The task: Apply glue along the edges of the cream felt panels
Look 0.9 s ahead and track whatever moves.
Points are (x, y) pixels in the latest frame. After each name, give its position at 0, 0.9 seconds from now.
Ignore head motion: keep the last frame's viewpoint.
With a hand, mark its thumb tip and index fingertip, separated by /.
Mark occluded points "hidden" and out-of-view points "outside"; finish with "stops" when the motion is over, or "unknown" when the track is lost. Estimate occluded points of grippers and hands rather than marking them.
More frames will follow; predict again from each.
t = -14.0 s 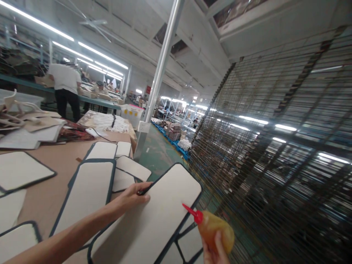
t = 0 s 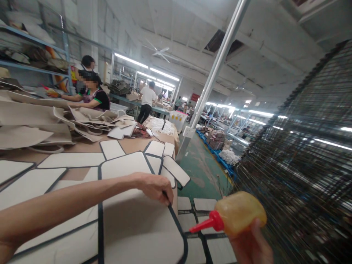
glue squeeze bottle with red nozzle: (240, 213) (221, 223)
long cream felt panel with dark trim: (139, 216) (124, 253)
left hand: (168, 207)/(167, 213) (163, 243)/(163, 243)
right hand: (255, 215)/(237, 201) (235, 224)/(223, 206)

